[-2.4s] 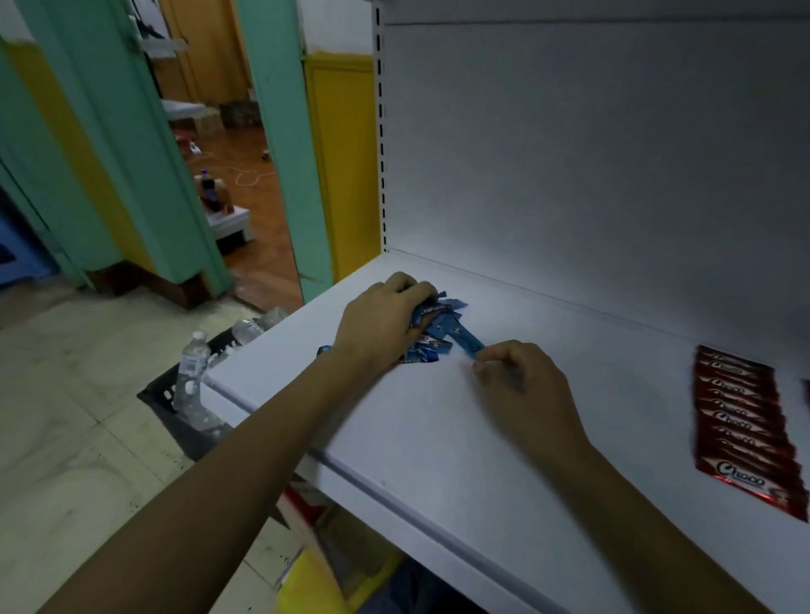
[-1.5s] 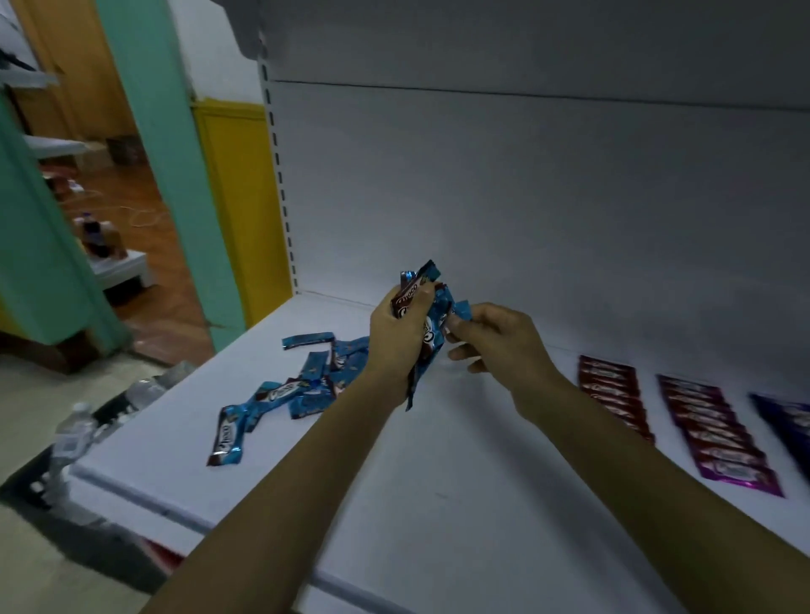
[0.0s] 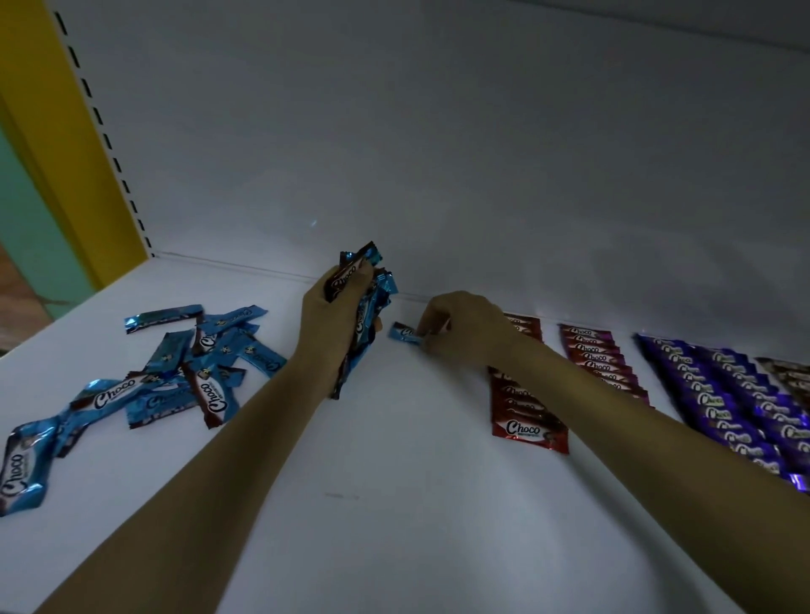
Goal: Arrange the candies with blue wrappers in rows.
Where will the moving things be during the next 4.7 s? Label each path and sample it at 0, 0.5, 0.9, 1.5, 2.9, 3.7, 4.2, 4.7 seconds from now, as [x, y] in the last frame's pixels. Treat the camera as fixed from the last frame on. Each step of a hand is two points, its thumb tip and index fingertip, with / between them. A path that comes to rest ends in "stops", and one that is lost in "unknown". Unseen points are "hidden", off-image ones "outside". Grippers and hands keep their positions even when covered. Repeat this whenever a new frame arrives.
blue Choco candy: [410, 334] [424, 305] stops
blue Choco candy: hidden hidden [376, 269] [437, 306] hidden [430, 313] stops
blue Choco candy: hidden hidden hidden hidden [393, 323] [435, 345] [430, 320] hidden
left hand: [368, 266]/[380, 268] [370, 266]/[380, 267] [384, 271]/[397, 270] [377, 271]/[389, 277] [374, 277]/[377, 268] [385, 281]/[386, 271] [381, 280]/[383, 267] [379, 278]/[380, 267]
right hand: [421, 338]/[420, 331] [436, 296]/[437, 300] [401, 258]/[399, 259] [452, 287]/[449, 289] [384, 319]/[389, 328] [441, 349]/[443, 340] [421, 305]/[439, 310] [432, 320]/[435, 318]

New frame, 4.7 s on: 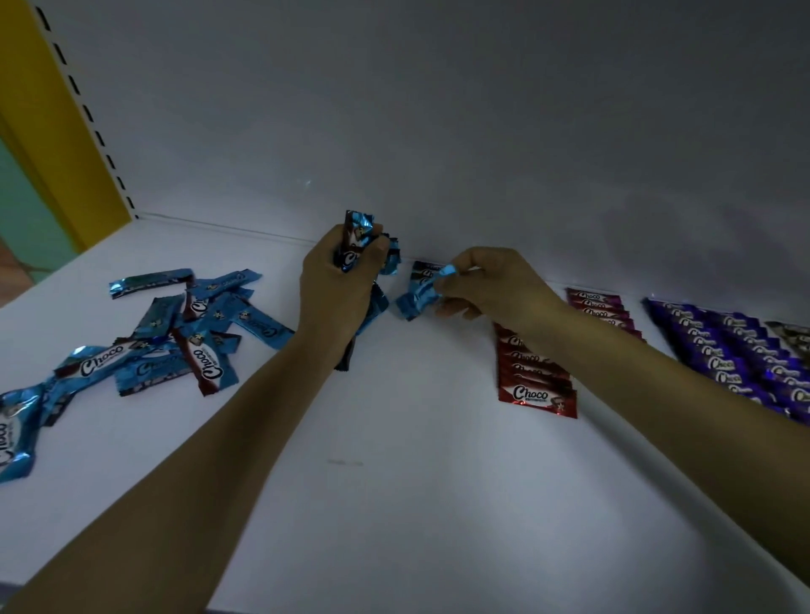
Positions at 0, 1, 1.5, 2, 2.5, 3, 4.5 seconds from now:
bunch of blue Choco candies: [366, 257] [362, 255] [348, 251] [354, 249] [356, 247] [355, 244] [363, 246]
blue Choco candy: hidden hidden [375, 306] [413, 340] [412, 342] [430, 296] [428, 301]
left hand: [380, 238]/[381, 225] [376, 240]/[378, 226] [363, 236]/[361, 225] [363, 239]/[362, 229] [367, 240]/[364, 229] [367, 236]/[366, 225] [371, 239]/[371, 222]
right hand: [436, 283]/[440, 281] [439, 287]/[448, 280] [395, 291]/[395, 302] [451, 323]/[432, 322] [406, 347]/[415, 353] [428, 296]/[425, 273] [427, 327]/[423, 321]

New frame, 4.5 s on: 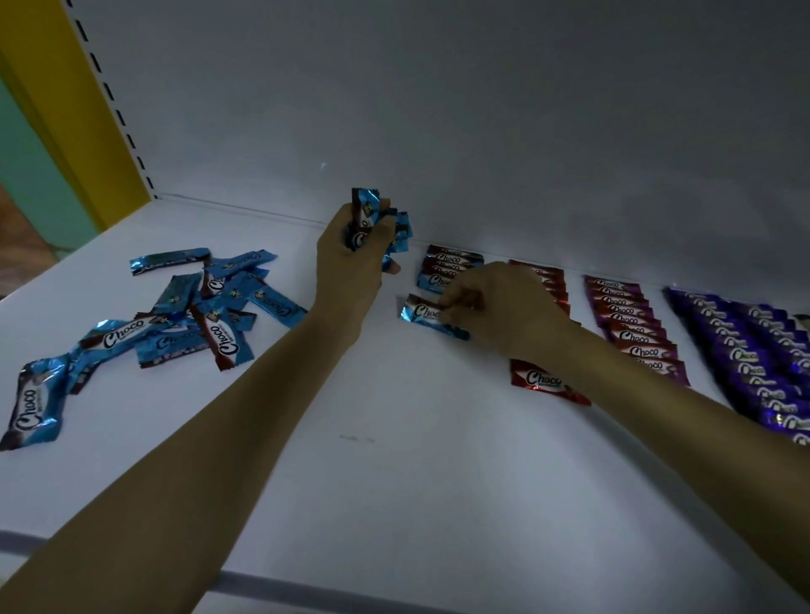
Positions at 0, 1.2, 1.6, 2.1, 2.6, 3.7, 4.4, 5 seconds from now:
bunch of blue Choco candies: [377, 227] [383, 227] [381, 227] [381, 230] [383, 230] [394, 242] [421, 264] [375, 234]
blue Choco candy: [434, 317] [438, 301] stops
blue Choco candy: hidden [451, 261] [423, 327] [440, 347] [438, 305] [436, 303] [446, 311] [446, 311]
blue Choco candy: hidden hidden hidden hidden hidden hidden [437, 245] [428, 320]
left hand: [386, 220]/[386, 203] [387, 220]/[393, 198] [385, 220]/[388, 198] [384, 225]/[387, 201] [385, 222]/[390, 201] [404, 221]/[415, 202] [446, 271]/[457, 239] [385, 227]/[387, 195]
right hand: [440, 310]/[436, 304] [474, 258]/[470, 255] [451, 297]/[440, 297] [425, 308]/[428, 311] [432, 306]/[442, 291] [439, 294]/[448, 291] [434, 238]/[440, 228] [450, 302]/[453, 304]

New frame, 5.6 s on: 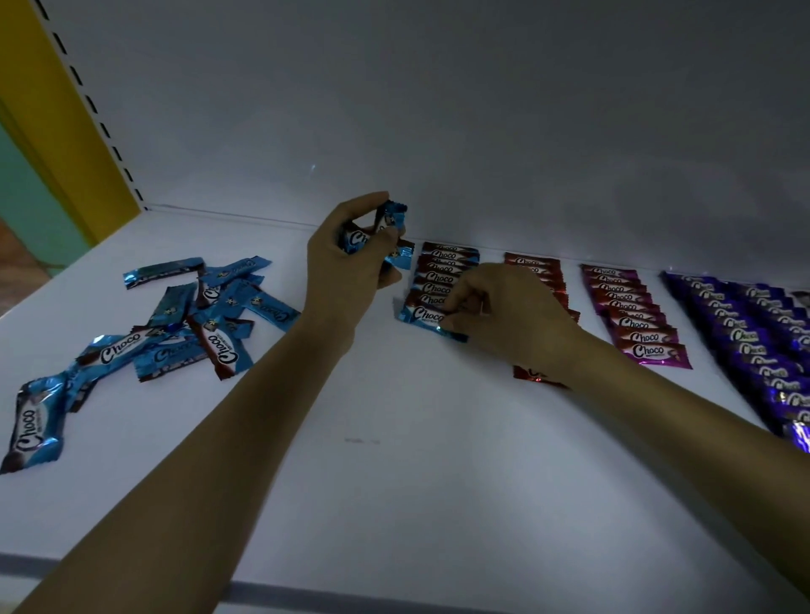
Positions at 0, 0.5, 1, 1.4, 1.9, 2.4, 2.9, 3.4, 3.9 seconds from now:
bunch of blue Choco candies: [378, 233] [405, 262] [374, 303] [361, 298] [344, 266] [370, 301] [363, 286] [348, 287] [307, 282]
blue Choco candy: hidden [436, 245] [430, 321] [431, 326] [425, 330] stops
blue Choco candy: hidden hidden hidden hidden hidden [410, 309] [420, 347] [426, 338] [415, 346]
blue Choco candy: hidden hidden hidden hidden hidden hidden hidden [390, 290] [399, 376]
left hand: [395, 227]/[389, 197] [427, 257]/[435, 204] [385, 297]/[404, 269] [373, 289]/[382, 259] [350, 265]/[355, 228] [406, 300]/[400, 309] [371, 289]/[366, 243] [388, 282]/[375, 275] [329, 247]/[343, 259]
right hand: [441, 320]/[446, 313] [466, 235]/[454, 243] [454, 315]/[454, 305] [440, 319]/[444, 313] [486, 294]/[481, 291] [427, 316]/[433, 288] [450, 327]/[454, 341] [461, 314]/[479, 322] [429, 361]/[414, 352]

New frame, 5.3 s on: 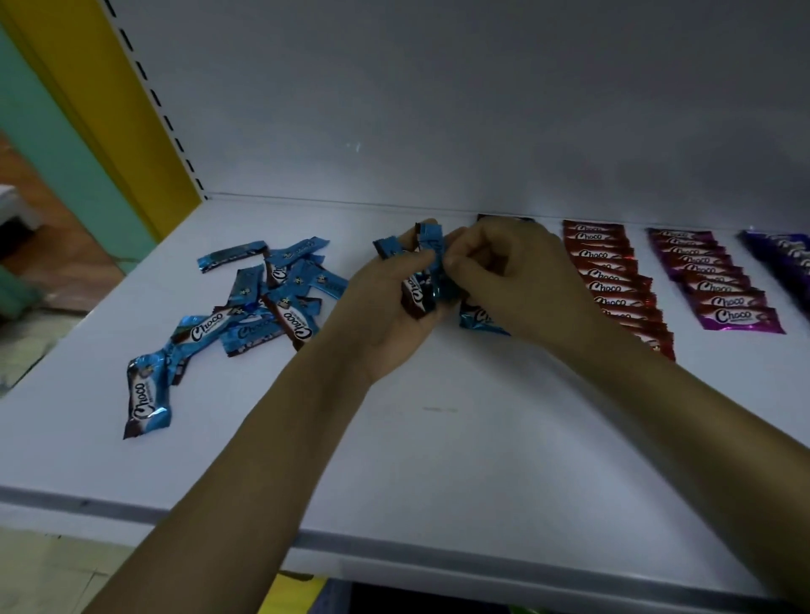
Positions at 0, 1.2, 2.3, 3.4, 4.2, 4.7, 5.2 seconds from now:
bunch of blue Choco candies: [411, 272] [386, 258] hidden hidden hidden hidden hidden
blue Choco candy: [433, 256] [494, 351] [498, 334] stops
blue Choco candy: hidden hidden [538, 287] [492, 344] stops
blue Choco candy: hidden hidden [420, 251] [460, 262] [492, 372] [495, 362] [495, 362]
left hand: [435, 252]/[452, 228] [420, 254]/[404, 241] [429, 239]/[415, 215] [454, 249]/[454, 254] [420, 235]/[437, 238] [446, 267]/[452, 270] [277, 357]/[183, 300]
right hand: [450, 256]/[444, 263] [491, 339]/[487, 334] [546, 285]/[527, 263] [521, 280]/[532, 279] [513, 367]/[506, 357] [512, 321]/[525, 320] [334, 284]/[342, 268]

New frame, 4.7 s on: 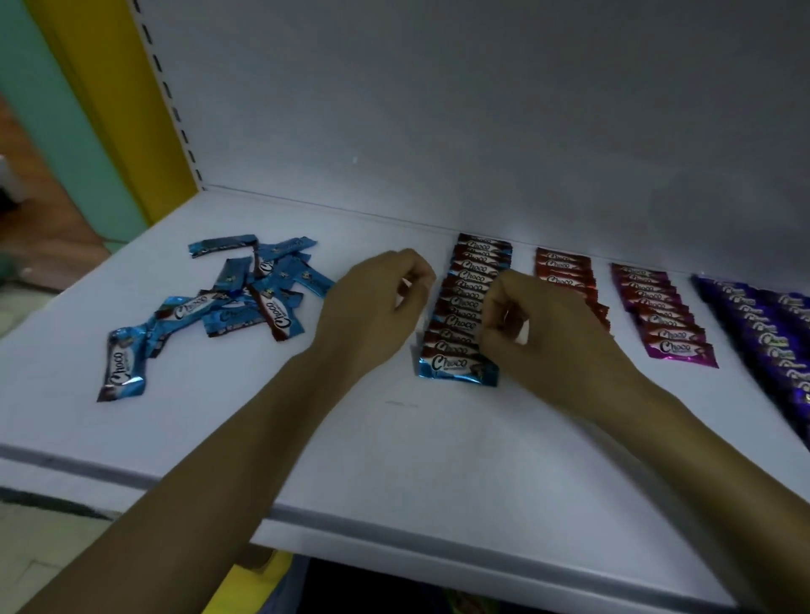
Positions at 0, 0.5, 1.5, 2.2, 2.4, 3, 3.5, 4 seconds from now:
handful of blue Choco candies: [256, 289] [255, 290] [274, 256] [238, 211] [225, 203] [234, 215] [364, 252] [385, 273]
blue Choco candy: hidden hidden hidden [281, 248] [286, 250] [314, 236] [432, 372] [440, 422]
left hand: [422, 275]/[428, 279] [255, 340]/[172, 279] [304, 274]/[284, 239] [264, 211]/[263, 193] [245, 198]/[245, 185] [252, 207]/[261, 193] [385, 249]/[387, 238] [406, 269]/[409, 257]
right hand: [476, 329]/[487, 328] [317, 280]/[327, 268] [307, 243]/[285, 248] [311, 222]/[300, 196] [316, 232]/[300, 226] [327, 243]/[319, 228] [428, 349]/[419, 341] [451, 441]/[449, 436]

